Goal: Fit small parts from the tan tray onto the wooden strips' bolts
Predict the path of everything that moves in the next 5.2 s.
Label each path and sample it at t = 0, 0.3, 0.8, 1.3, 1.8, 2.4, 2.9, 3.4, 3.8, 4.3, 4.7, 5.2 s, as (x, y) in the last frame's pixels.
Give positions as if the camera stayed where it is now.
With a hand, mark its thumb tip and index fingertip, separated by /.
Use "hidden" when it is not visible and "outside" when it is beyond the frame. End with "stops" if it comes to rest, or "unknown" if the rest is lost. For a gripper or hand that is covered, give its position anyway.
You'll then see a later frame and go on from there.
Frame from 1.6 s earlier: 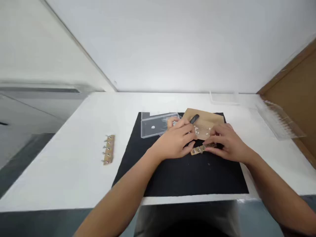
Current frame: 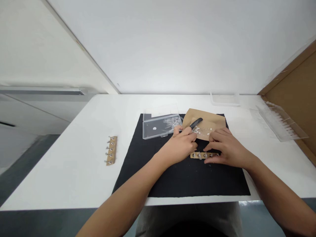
dark metal tweezers: (194, 124) (193, 124) (194, 125) (194, 124) (194, 124) (194, 124) (194, 124) (194, 124) (194, 124) (194, 124) (196, 124) (200, 127)
left hand: (195, 145)/(191, 150) (194, 144)/(191, 148) (194, 148)/(189, 145) (194, 144)/(189, 146) (193, 146)/(197, 147) (194, 146)/(193, 150) (205, 138)/(204, 138) (212, 147)/(207, 145) (212, 146)/(209, 145) (191, 129)/(189, 123) (190, 132)/(186, 130) (191, 131)/(190, 131)
right hand: (205, 162)/(206, 151) (206, 166)/(206, 149) (208, 147)/(209, 143) (212, 140)/(211, 140) (212, 139)/(210, 136) (212, 139)/(211, 137) (210, 140)/(206, 133) (209, 148)/(209, 141) (211, 147)/(212, 148) (223, 131)/(221, 130) (217, 132)/(215, 131) (215, 132)/(215, 133)

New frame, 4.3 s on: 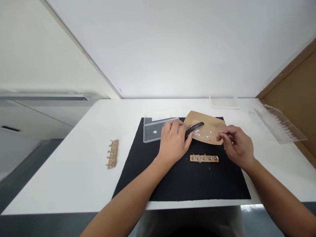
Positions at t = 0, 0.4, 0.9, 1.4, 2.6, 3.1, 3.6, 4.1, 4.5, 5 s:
dark metal tweezers: (194, 127) (195, 127) (199, 130) (208, 132) stops
left hand: (190, 132)/(188, 126) (189, 135)/(185, 133) (190, 134)/(189, 134) (197, 142)/(200, 134) (200, 139)/(201, 134) (200, 141)/(202, 135) stops
right hand: (221, 134)/(219, 133) (215, 135)/(214, 134) (214, 135)/(214, 136) (213, 134)/(215, 136) (214, 134)/(216, 137) (212, 135)/(214, 138) (213, 133)/(216, 137) (212, 134)/(215, 138) (213, 131)/(217, 136) (211, 133)/(214, 137)

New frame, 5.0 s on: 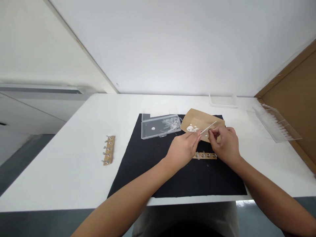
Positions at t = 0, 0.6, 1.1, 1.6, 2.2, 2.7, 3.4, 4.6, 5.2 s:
dark metal tweezers: (207, 128) (206, 128) (206, 128) (194, 125) (177, 124) stops
left hand: (201, 137)/(202, 134) (200, 137)/(202, 134) (199, 136)/(200, 131) (187, 130)/(189, 125) (205, 138)/(207, 138) (209, 143)/(207, 139) (210, 147)/(201, 143) (206, 156)/(201, 156) (206, 155)/(202, 155)
right hand: (210, 131)/(213, 135) (210, 130)/(212, 135) (212, 129)/(215, 133) (211, 132)/(213, 135) (206, 141)/(210, 145) (205, 149)/(211, 150) (205, 147)/(209, 142) (207, 160)/(213, 151) (207, 159)/(213, 154)

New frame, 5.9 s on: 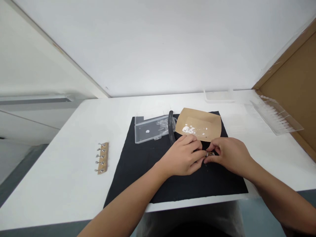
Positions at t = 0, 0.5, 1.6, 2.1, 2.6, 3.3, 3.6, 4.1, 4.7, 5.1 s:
wooden strip with metal bolts: (208, 155) (210, 155) (209, 156) (201, 158) stops
small metal fitting with white tip: hidden hidden (212, 154) (210, 149) (206, 144) (204, 144) (203, 145) (203, 146) (203, 143) (202, 139)
left hand: (204, 158)/(204, 156) (207, 160)/(210, 156) (209, 158)/(209, 156) (209, 156)/(206, 148) (208, 149)/(206, 145) (200, 145)/(204, 144) (202, 146)/(204, 144) (202, 147)/(203, 146) (201, 144)/(202, 144) (199, 143)/(203, 141)
right hand: (206, 159)/(211, 153) (208, 160)/(210, 151) (217, 155)/(218, 157) (214, 150)/(211, 150) (209, 146)/(207, 146) (206, 147)/(204, 146) (206, 147)/(205, 148) (205, 147)/(204, 146) (205, 146)/(202, 145) (205, 142)/(203, 142)

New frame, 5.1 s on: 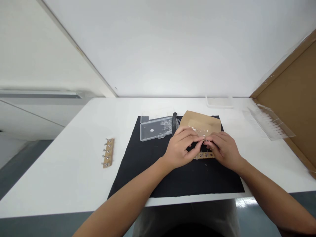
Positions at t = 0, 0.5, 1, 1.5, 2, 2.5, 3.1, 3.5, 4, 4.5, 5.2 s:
small metal fitting with white tip: (204, 139) (202, 141) (200, 146) (201, 147) (203, 147) (202, 149) (203, 147) (205, 145) (207, 147) (204, 148) (201, 151)
left hand: (202, 141)/(205, 140) (200, 141)/(201, 143) (199, 147)/(196, 149) (204, 147)/(198, 149) (204, 150)/(201, 149) (199, 154)/(199, 151) (202, 149)/(200, 147) (204, 147)/(207, 145) (204, 147)/(208, 145) (201, 149)/(205, 147) (199, 152)/(199, 152)
right hand: (206, 142)/(204, 142) (204, 144)/(203, 145) (202, 147)/(201, 151) (203, 148)/(204, 157) (206, 146)/(204, 148) (206, 147)/(203, 149) (208, 145)/(204, 145) (207, 147)/(204, 147) (207, 151)/(210, 155) (205, 153)/(208, 157) (201, 156)/(205, 163)

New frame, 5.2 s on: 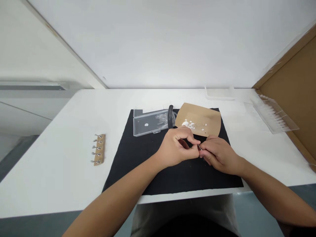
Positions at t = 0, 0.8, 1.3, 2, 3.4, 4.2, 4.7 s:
small metal fitting with white tip: (199, 147) (202, 146) (203, 144) (203, 144) (200, 141) (207, 134) (210, 135)
left hand: (197, 147)/(197, 148) (199, 147)/(199, 145) (203, 147)/(203, 142) (203, 149)/(204, 142) (201, 139)/(198, 139) (187, 126)/(189, 127) (188, 127)/(192, 124)
right hand: (199, 153)/(204, 159) (203, 150)/(206, 160) (206, 149)/(207, 159) (203, 146)/(204, 152) (202, 144)/(198, 143) (207, 136)/(202, 132) (211, 137)/(206, 133)

